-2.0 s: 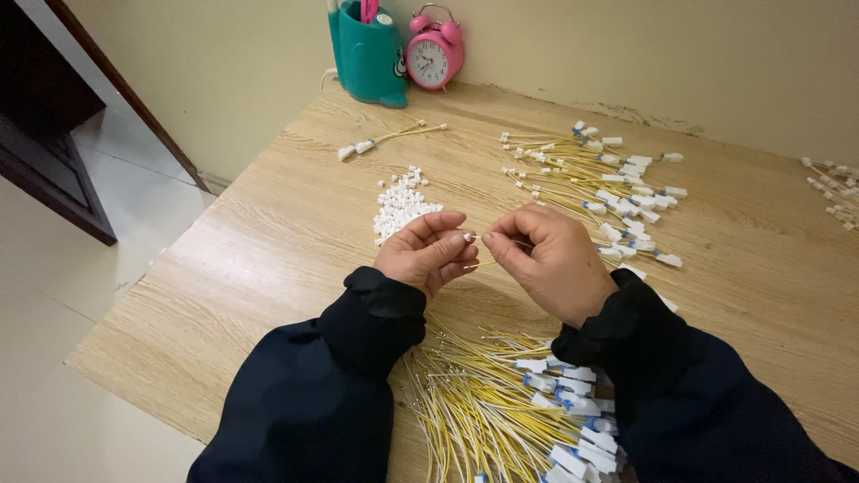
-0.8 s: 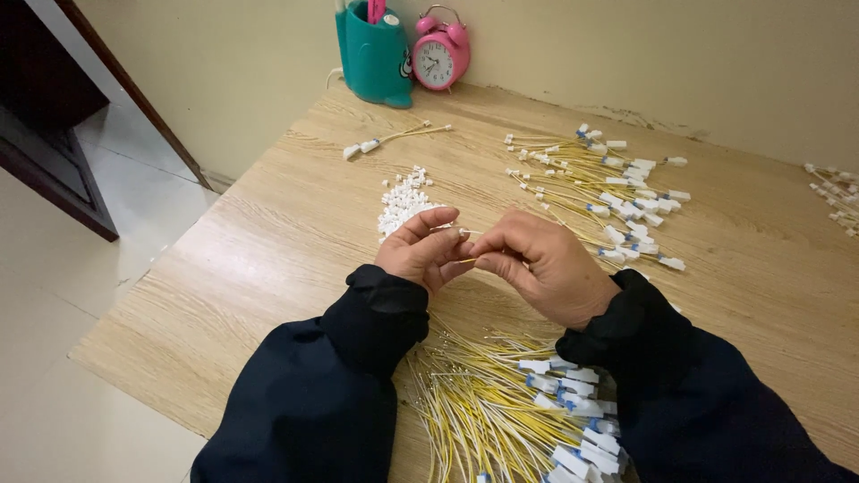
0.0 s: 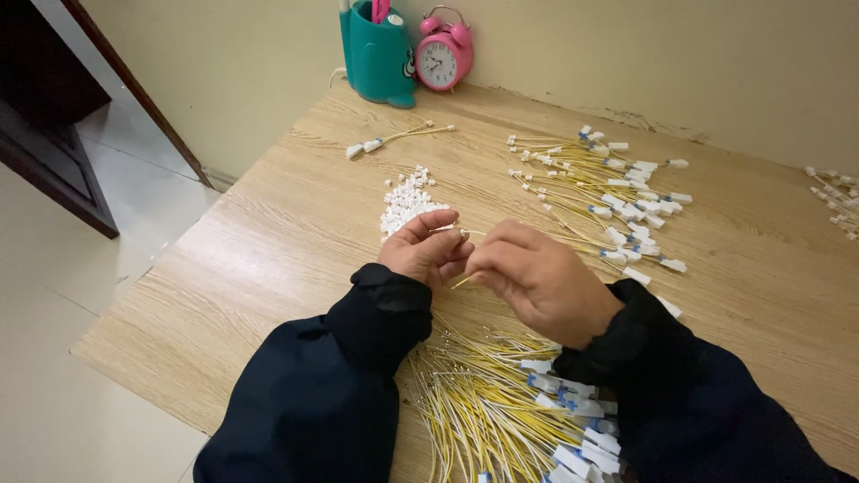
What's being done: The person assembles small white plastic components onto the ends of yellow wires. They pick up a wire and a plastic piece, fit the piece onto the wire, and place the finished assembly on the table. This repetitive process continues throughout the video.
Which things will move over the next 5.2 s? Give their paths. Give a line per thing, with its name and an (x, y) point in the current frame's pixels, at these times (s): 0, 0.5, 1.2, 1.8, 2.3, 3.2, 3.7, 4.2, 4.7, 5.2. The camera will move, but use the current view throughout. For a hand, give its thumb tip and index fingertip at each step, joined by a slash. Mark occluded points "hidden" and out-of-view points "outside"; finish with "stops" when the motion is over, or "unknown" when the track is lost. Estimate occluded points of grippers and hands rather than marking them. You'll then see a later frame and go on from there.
yellow and white wire with connector: (499, 258) (523, 245) (523, 251) (523, 253) (605, 280) stops
small white plastic housing: (463, 233) (472, 238) (475, 243) (477, 243) (551, 267) stops
yellow and white wire with connector: hidden hidden hidden hidden hidden (516, 343) (512, 343) (577, 305) (569, 256) (565, 244)
left hand: (458, 236)/(452, 218) (465, 241)/(462, 222) (470, 244)/(466, 225) (473, 246)/(467, 226) (477, 245)/(475, 225) (517, 306)/(524, 287) (516, 305)/(523, 286) (505, 276)/(522, 283) (489, 258)/(514, 261) (467, 226)/(496, 243)
right hand: (470, 275)/(465, 274) (495, 236)/(499, 245) (493, 241)/(499, 248) (489, 242)/(495, 244) (594, 227)/(585, 222) (584, 346)/(568, 329) (560, 358)/(550, 343) (657, 289)/(631, 264) (653, 249)/(642, 231) (645, 248)/(633, 228)

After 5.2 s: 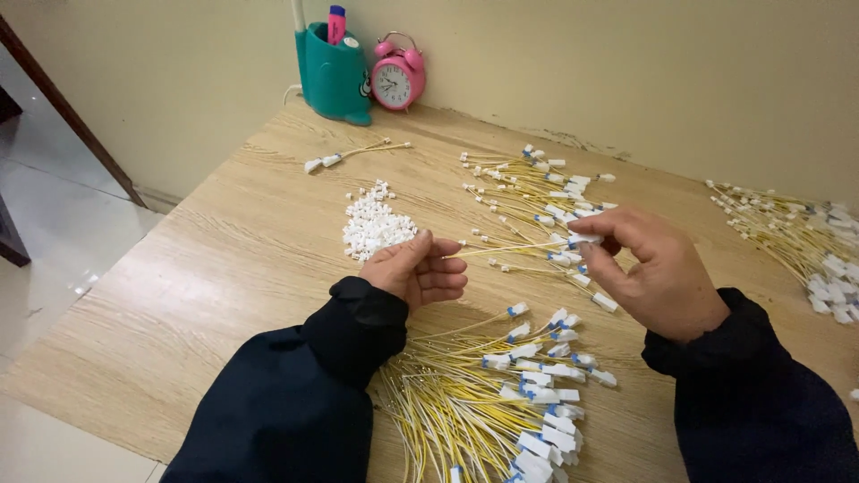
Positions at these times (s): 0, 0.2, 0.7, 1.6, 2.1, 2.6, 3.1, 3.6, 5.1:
yellow and white wire with connector: (517, 247) (514, 247) (508, 246) (483, 252) (477, 254) (478, 252) (465, 266) (493, 255) (499, 259)
left hand: (428, 233)/(455, 249) (441, 250)/(455, 248) (439, 245)/(435, 228) (442, 245)/(433, 223) (447, 250)/(431, 216) (417, 232)/(406, 206) (403, 252)/(404, 236) (414, 253)/(412, 232) (438, 246)/(445, 238)
right hand: (584, 246)/(573, 229) (579, 250)/(569, 233) (582, 255)/(565, 238) (455, 246)/(454, 249) (459, 243)/(458, 250) (461, 235)/(459, 241) (452, 258)/(453, 255) (477, 248)/(478, 246) (482, 248)/(482, 245)

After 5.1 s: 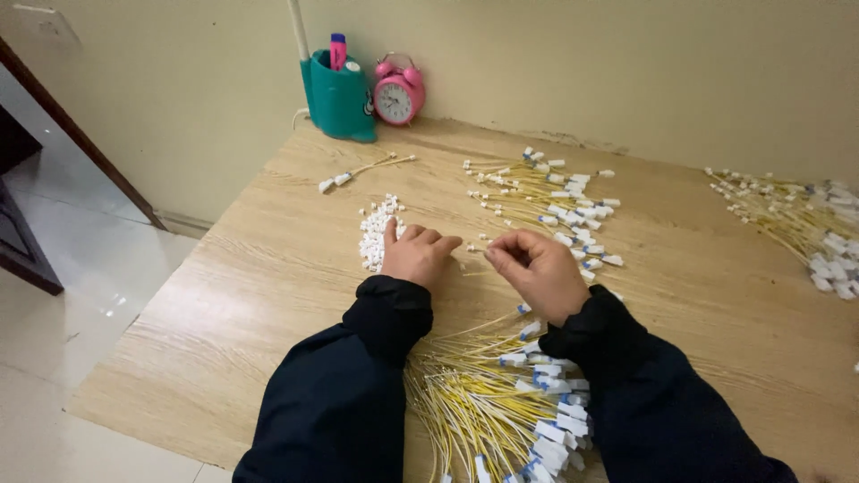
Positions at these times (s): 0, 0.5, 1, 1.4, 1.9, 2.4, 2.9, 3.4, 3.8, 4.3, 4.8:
yellow and white wire with connector: (507, 260) (494, 245) (529, 261) (531, 226) (489, 238) (490, 236) (488, 236) (484, 238) (481, 242) (479, 241) (470, 249)
left hand: (449, 250)/(456, 243) (461, 270)/(455, 266) (437, 240)/(444, 230) (447, 243)/(453, 234) (437, 232)/(442, 225) (437, 232)/(440, 227) (437, 233)/(438, 225) (437, 233)/(436, 226) (437, 234)/(435, 227) (439, 235)/(434, 225) (430, 234)/(425, 224)
right hand: (490, 252)/(490, 249) (475, 237)/(474, 232) (520, 260)/(523, 263) (521, 227)/(524, 226) (466, 235)/(463, 232) (468, 231)/(466, 231) (465, 229)/(467, 233) (460, 232)/(463, 236) (458, 233)/(460, 238) (456, 234)/(457, 236) (444, 250)/(441, 248)

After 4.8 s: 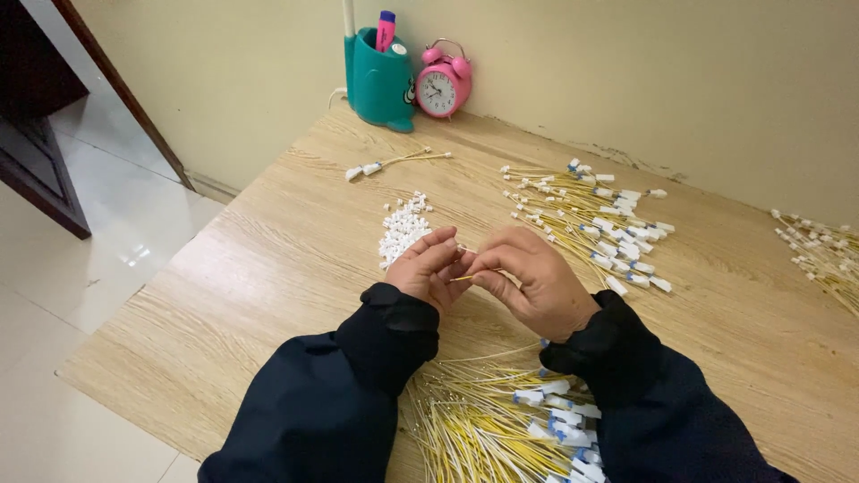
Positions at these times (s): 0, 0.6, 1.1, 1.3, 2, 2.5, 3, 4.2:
yellow and white wire with connector: (498, 271) (512, 261) (512, 261) (512, 261) (508, 263) (507, 263) (517, 261) hidden
left hand: (456, 245)/(452, 232) (462, 247)/(458, 235) (463, 247)/(459, 235) (462, 247)/(458, 235) (464, 250)/(460, 239) (465, 248)/(459, 238) (464, 249)/(457, 238) (457, 225)/(467, 230)
right hand: (470, 272)/(467, 270) (485, 253)/(493, 262) (487, 250)/(496, 262) (485, 252)/(493, 263) (485, 256)/(490, 265) (487, 254)/(491, 263) (488, 258)/(491, 254) (582, 274)/(583, 260)

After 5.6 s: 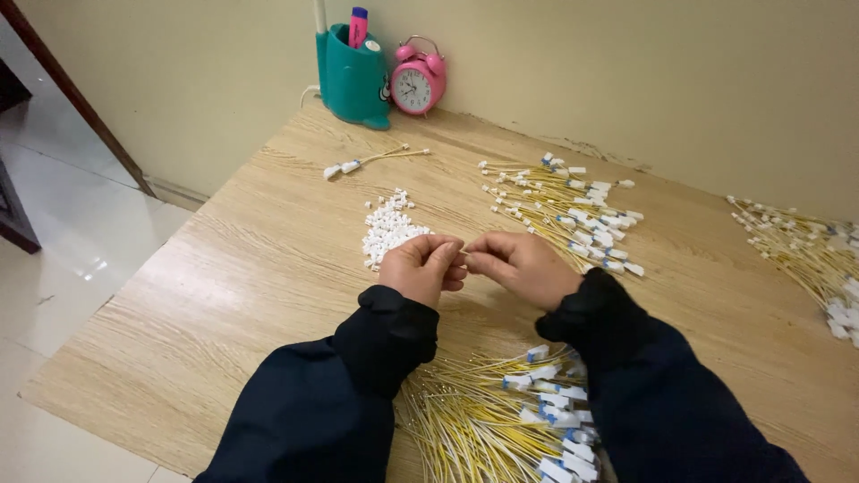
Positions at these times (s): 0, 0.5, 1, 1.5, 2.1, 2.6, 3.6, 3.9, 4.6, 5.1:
left hand: (455, 244)/(459, 244) (460, 248)/(457, 251) (400, 222)/(397, 211) (439, 256)/(436, 257) (441, 245)/(441, 238) (452, 251)/(456, 239) (455, 252)/(456, 244) (458, 254)/(457, 240) (458, 252)/(451, 236) (450, 250)/(442, 236)
right hand: (467, 259)/(464, 260) (467, 254)/(467, 257) (475, 252)/(478, 260) (472, 266)/(472, 260) (475, 261)/(476, 260) (483, 258)/(481, 260) (488, 254)/(488, 260) (488, 256)/(489, 263) (483, 251)/(480, 251) (477, 250)/(479, 248)

